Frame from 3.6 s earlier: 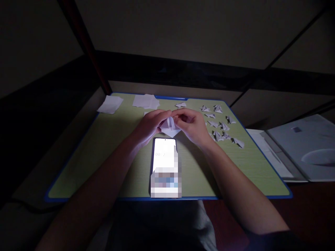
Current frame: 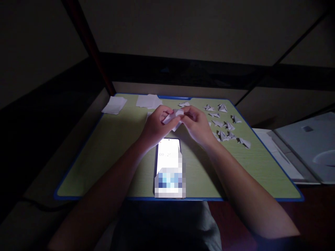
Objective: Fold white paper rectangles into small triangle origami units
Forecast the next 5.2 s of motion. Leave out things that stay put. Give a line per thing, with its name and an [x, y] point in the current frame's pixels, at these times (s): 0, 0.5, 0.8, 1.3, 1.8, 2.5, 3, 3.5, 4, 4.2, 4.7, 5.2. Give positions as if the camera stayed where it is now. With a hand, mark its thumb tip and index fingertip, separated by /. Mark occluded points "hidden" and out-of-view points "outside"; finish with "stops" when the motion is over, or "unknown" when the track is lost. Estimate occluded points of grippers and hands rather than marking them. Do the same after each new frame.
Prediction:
white origami paper: [174, 119] [175, 120] [173, 124] [173, 121] [177, 118] [173, 116] [173, 116] [171, 115] [172, 118] [171, 120] [174, 126] [175, 127]
left hand: [177, 120]/[173, 115] [171, 115]/[172, 116] [169, 116]/[171, 119] [167, 115]/[170, 117] [180, 127]/[179, 112] [168, 111]/[162, 121] [169, 112]/[164, 121] [169, 112]/[165, 119] [171, 114]/[165, 122] [165, 106]/[171, 117] [173, 120]/[173, 124] [172, 121]/[173, 124]
right hand: [178, 116]/[179, 115] [179, 114]/[180, 118] [174, 119]/[175, 118] [173, 119]/[174, 117] [181, 114]/[182, 115] [178, 111]/[181, 116] [179, 113]/[181, 114] [183, 105]/[181, 114] [175, 115]/[177, 117] [175, 118]/[175, 118] [175, 121]/[176, 121] [177, 122]/[177, 121]

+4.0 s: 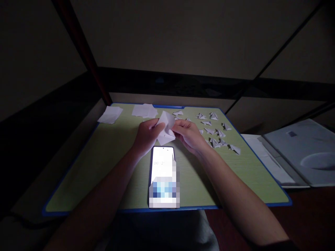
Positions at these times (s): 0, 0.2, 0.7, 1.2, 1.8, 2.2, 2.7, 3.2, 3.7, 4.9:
white origami paper: [166, 128] [165, 129] [168, 135] [169, 136] [171, 135] [171, 137] [167, 136] [168, 136] [166, 138] [169, 134]
left hand: [164, 124]/[159, 132] [159, 117]/[165, 127] [167, 130]/[167, 133] [166, 131]/[167, 133] [166, 130]/[167, 131] [165, 129]/[166, 131] [166, 125]/[163, 134] [169, 131]/[167, 134] [168, 128]/[168, 133] [170, 133]/[167, 134]
right hand: [168, 126]/[171, 127] [168, 128]/[169, 128] [169, 131]/[170, 131] [171, 132]/[170, 130] [168, 130]/[171, 131] [168, 129]/[171, 131] [169, 132]/[170, 133] [170, 131]/[171, 132] [168, 135]/[170, 135] [170, 131]/[173, 133]

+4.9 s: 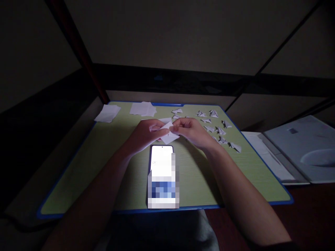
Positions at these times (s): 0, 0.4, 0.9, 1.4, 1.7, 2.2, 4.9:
left hand: [168, 132]/[166, 133] [168, 131]/[166, 135] [170, 131]/[169, 136] [169, 130]/[169, 134] [170, 133]/[170, 133] [169, 132]/[167, 133] [166, 120]/[167, 118]

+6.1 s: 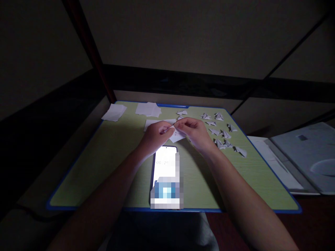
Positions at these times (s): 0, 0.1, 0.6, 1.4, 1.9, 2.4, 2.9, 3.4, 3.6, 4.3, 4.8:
right hand: [174, 126]/[175, 127] [175, 125]/[176, 126] [175, 125]/[175, 126] [179, 129]/[178, 127] [179, 131]/[178, 128] [176, 127]/[178, 129] [176, 126]/[177, 129] [175, 126]/[177, 129] [176, 126]/[178, 129] [174, 125]/[178, 130] [174, 128]/[177, 130]

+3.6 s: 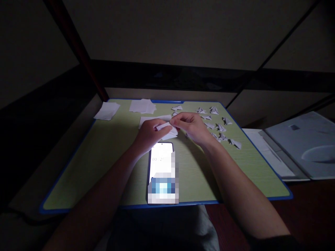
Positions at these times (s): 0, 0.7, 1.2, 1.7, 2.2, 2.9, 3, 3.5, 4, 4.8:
white origami paper: [168, 130] [168, 127] [168, 126] [169, 124] [168, 124] [167, 123] [167, 125] [166, 125] [167, 122] [169, 122]

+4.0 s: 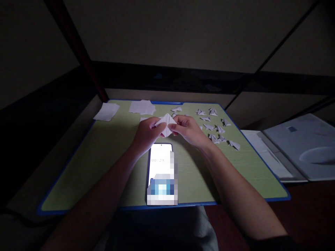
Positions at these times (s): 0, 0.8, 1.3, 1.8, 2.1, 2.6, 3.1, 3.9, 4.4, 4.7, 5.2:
white origami paper: [166, 124] [168, 124] [165, 119] [164, 116] [165, 116] [168, 114] [169, 117] [169, 121] [168, 123] [169, 125] [168, 126]
right hand: [167, 127]/[174, 130] [168, 127]/[173, 129] [169, 119]/[173, 127] [169, 118]/[174, 125] [168, 121]/[175, 127] [167, 124]/[172, 131] [168, 127]/[170, 132] [166, 128]/[171, 135] [165, 128]/[171, 136] [167, 129]/[171, 134] [165, 127]/[169, 133]

